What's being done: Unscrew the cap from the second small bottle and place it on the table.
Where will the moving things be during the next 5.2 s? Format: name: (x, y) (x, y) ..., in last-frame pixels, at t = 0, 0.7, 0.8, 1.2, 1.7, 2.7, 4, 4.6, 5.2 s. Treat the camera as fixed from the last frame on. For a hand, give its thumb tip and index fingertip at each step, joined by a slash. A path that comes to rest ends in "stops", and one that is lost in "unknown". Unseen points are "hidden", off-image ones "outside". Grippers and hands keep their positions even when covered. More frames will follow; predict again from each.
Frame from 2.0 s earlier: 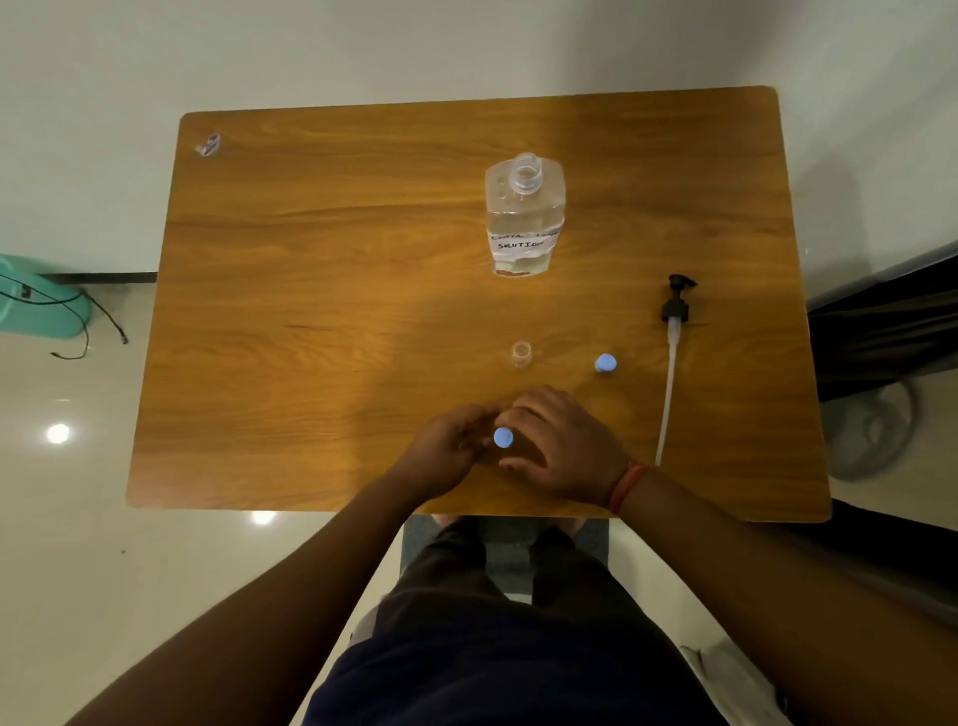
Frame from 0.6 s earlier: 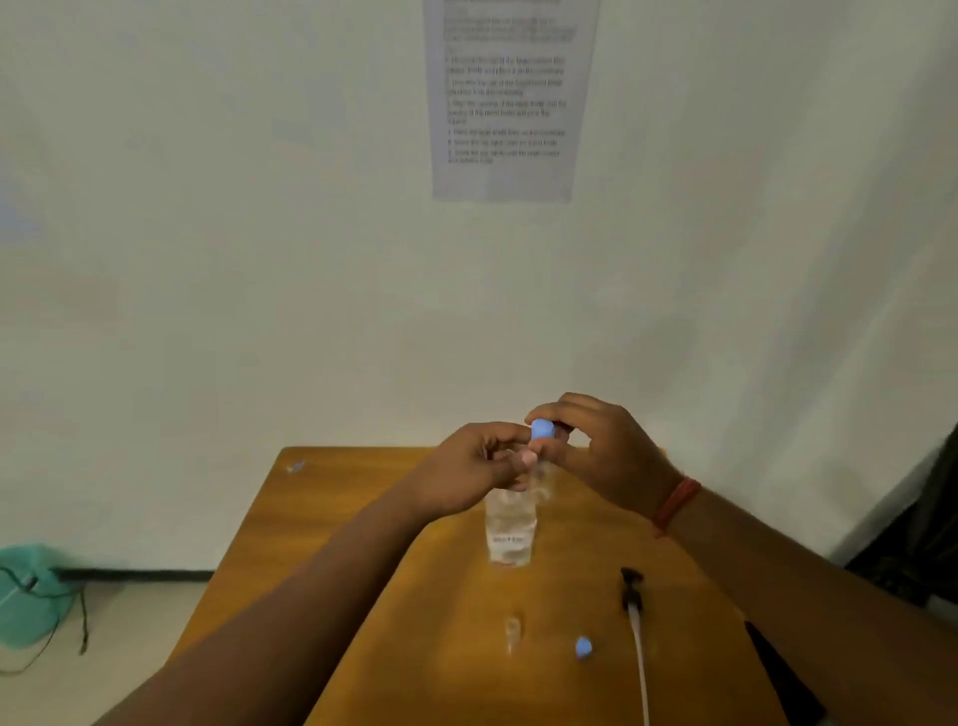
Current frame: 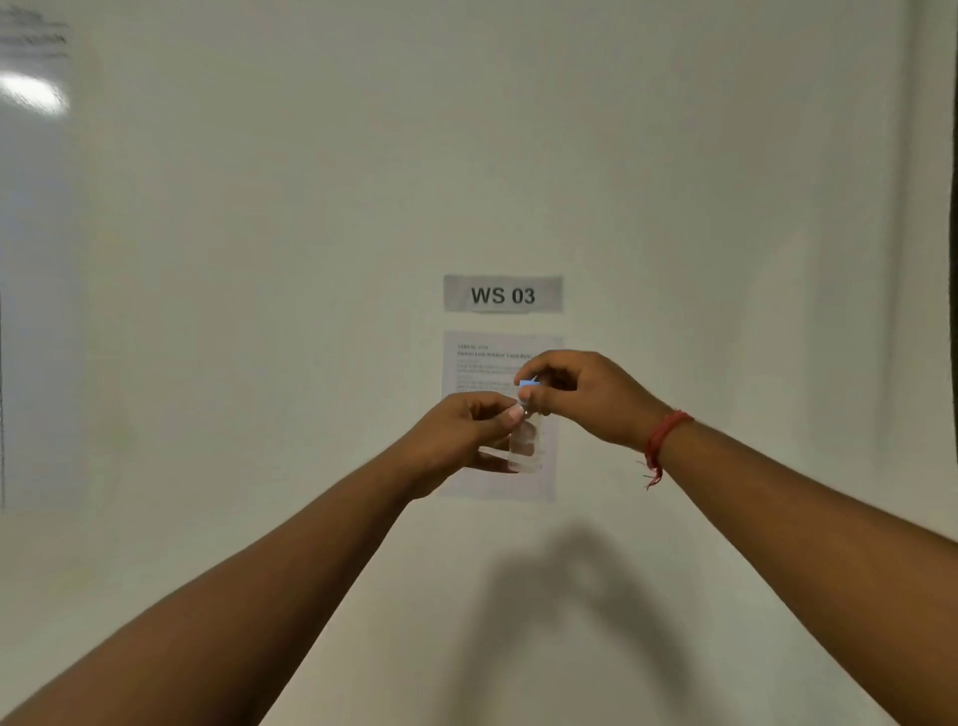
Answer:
small clear bottle: (524, 430) (536, 365) (533, 363) (523, 356) (525, 357) (519, 363) (506, 384) (508, 383) (516, 381)
small blue cap: (528, 386) (528, 317) (527, 316) (528, 309) (526, 313) (521, 319) (512, 342) stops
left hand: (522, 407)/(531, 419) (527, 339)/(543, 343) (526, 337)/(544, 341) (521, 325)/(540, 337) (521, 326)/(541, 335) (518, 330)/(537, 343) (506, 354)/(524, 367) (509, 353)/(525, 366) (513, 353)/(531, 362)
right hand: (524, 391)/(520, 386) (541, 314)/(512, 318) (540, 313)/(511, 315) (540, 310)/(514, 307) (507, 286)/(521, 300) (503, 297)/(511, 312) (497, 322)/(507, 325) stops

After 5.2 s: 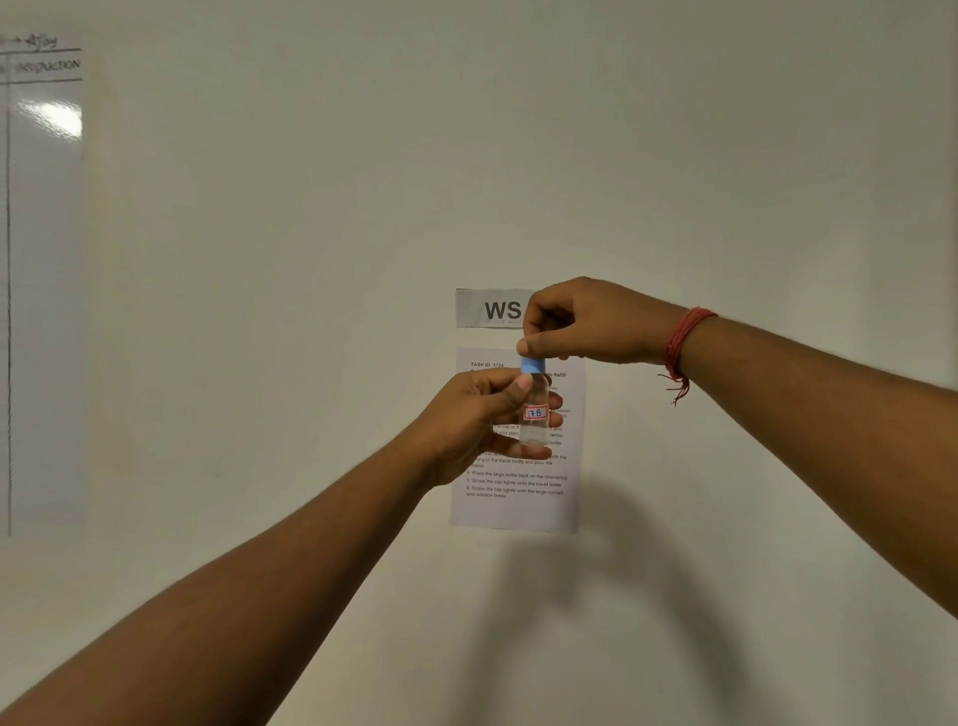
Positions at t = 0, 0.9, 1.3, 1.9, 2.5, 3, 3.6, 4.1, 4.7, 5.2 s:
small clear bottle: (534, 410) (544, 413) (545, 413) (543, 419) (540, 422) (536, 426) (536, 427) (541, 427) (539, 448) outside
small blue cap: (533, 364) (543, 363) (546, 363) (545, 370) (541, 374) (538, 377) (538, 379) (543, 375) (552, 356) (591, 660)
left hand: (531, 378)/(552, 388) (540, 380)/(561, 390) (543, 379)/(561, 387) (541, 385)/(560, 393) (537, 390)/(555, 396) (534, 394)/(552, 399) (533, 395)/(551, 400) (539, 396)/(558, 401) (536, 416)/(554, 419) outside/(560, 710)
right hand: (517, 342)/(529, 345) (536, 348)/(528, 337) (529, 339)/(535, 340) (523, 349)/(534, 351) (522, 351)/(530, 355) (517, 351)/(529, 355) (516, 356)/(528, 359) (543, 361)/(528, 357) (547, 331)/(549, 338) (592, 640)/(592, 650)

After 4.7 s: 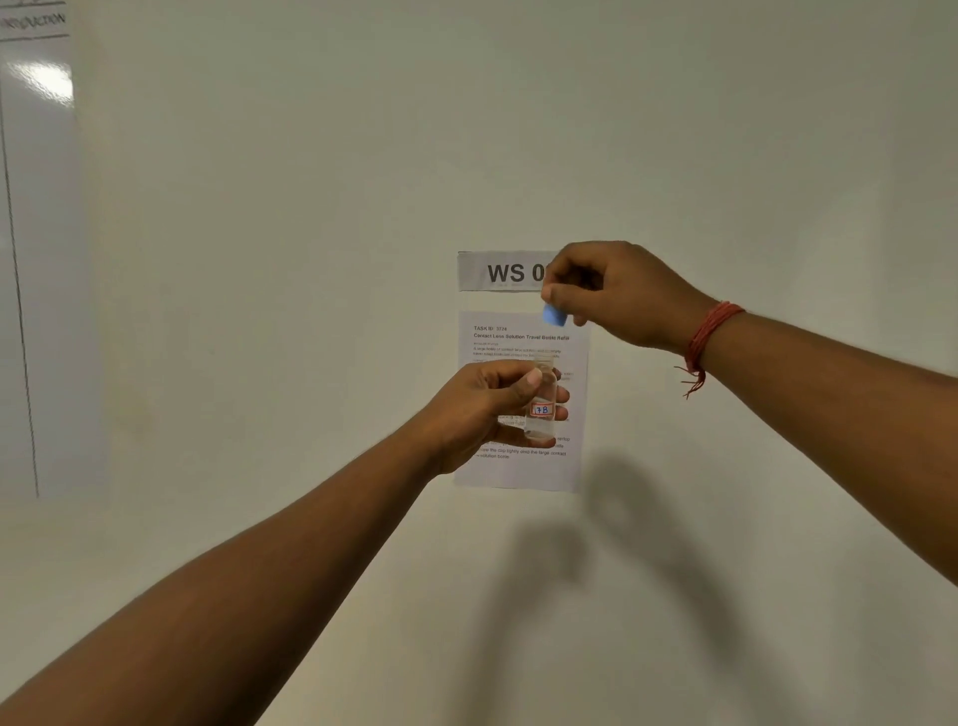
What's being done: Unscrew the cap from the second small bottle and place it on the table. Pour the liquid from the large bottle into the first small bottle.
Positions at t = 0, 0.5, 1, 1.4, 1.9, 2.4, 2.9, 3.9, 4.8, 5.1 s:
small clear bottle: (540, 406) (546, 684) outside outside outside stops
small blue cap: (554, 314) (589, 605) outside outside outside outside outside stops
left hand: (538, 374)/(556, 378) (540, 672)/(558, 649) outside outside outside outside outside outside outside outside
right hand: (549, 288)/(551, 296) (590, 587)/(590, 597) outside outside outside outside outside outside outside outside/(587, 707)

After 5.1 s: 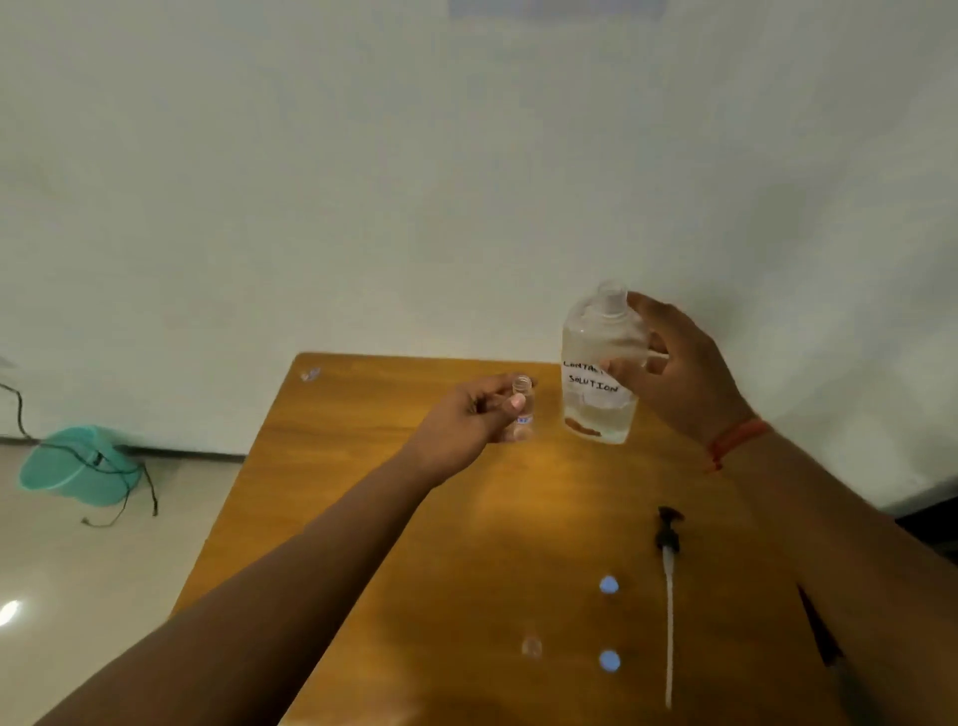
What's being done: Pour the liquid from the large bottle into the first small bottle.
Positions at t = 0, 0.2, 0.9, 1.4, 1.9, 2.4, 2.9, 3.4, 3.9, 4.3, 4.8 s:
small clear bottle: (519, 412) (537, 302) outside hidden outside outside outside outside outside outside outside
large clear labeled solution bottle: (602, 367) (640, 274) outside hidden hidden hidden hidden hidden hidden hidden hidden
left hand: (518, 401)/(534, 389) (533, 277)/(553, 270) outside unknown
right hand: (606, 364)/(623, 299) (642, 264)/(658, 171) unknown

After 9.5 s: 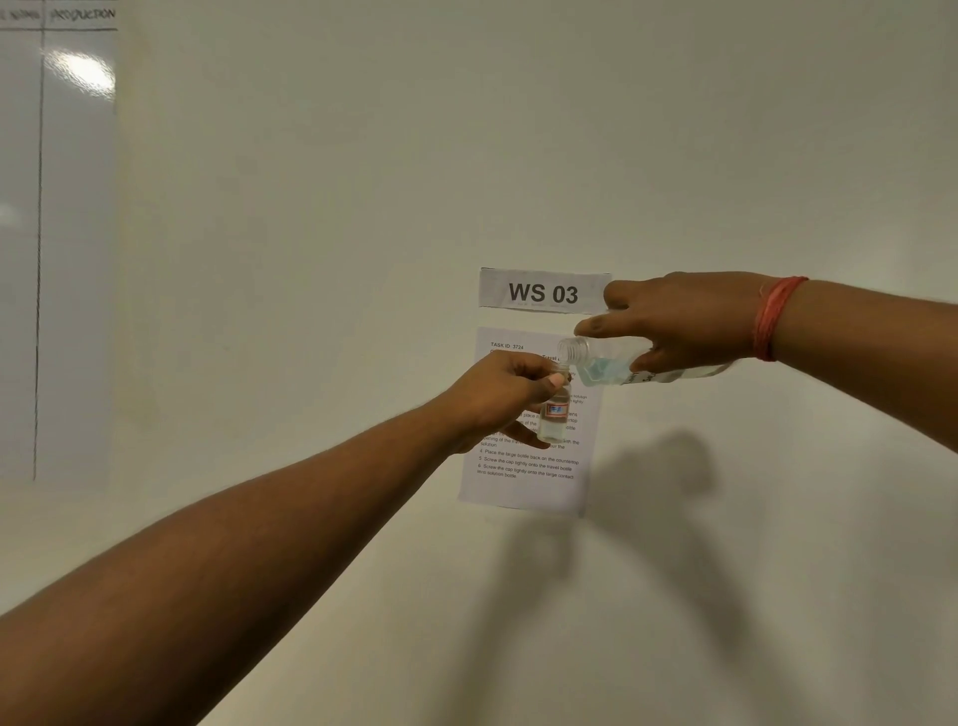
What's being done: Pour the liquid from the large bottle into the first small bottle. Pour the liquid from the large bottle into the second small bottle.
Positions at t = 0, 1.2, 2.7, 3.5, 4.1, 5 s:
small clear bottle: (555, 407) (556, 411) (553, 415) (551, 444) (514, 621) outside
large clear labeled solution bottle: (648, 352) (649, 353) (646, 356) (634, 431) (587, 626) outside
left hand: (558, 380)/(566, 382) (560, 382)/(569, 386) (555, 384)/(566, 387) (554, 415)/(565, 417) (507, 597)/(521, 588) outside
right hand: (624, 362)/(569, 321) (627, 363)/(570, 322) (625, 368)/(568, 326) (614, 430)/(578, 371) (586, 619)/(583, 550) outside

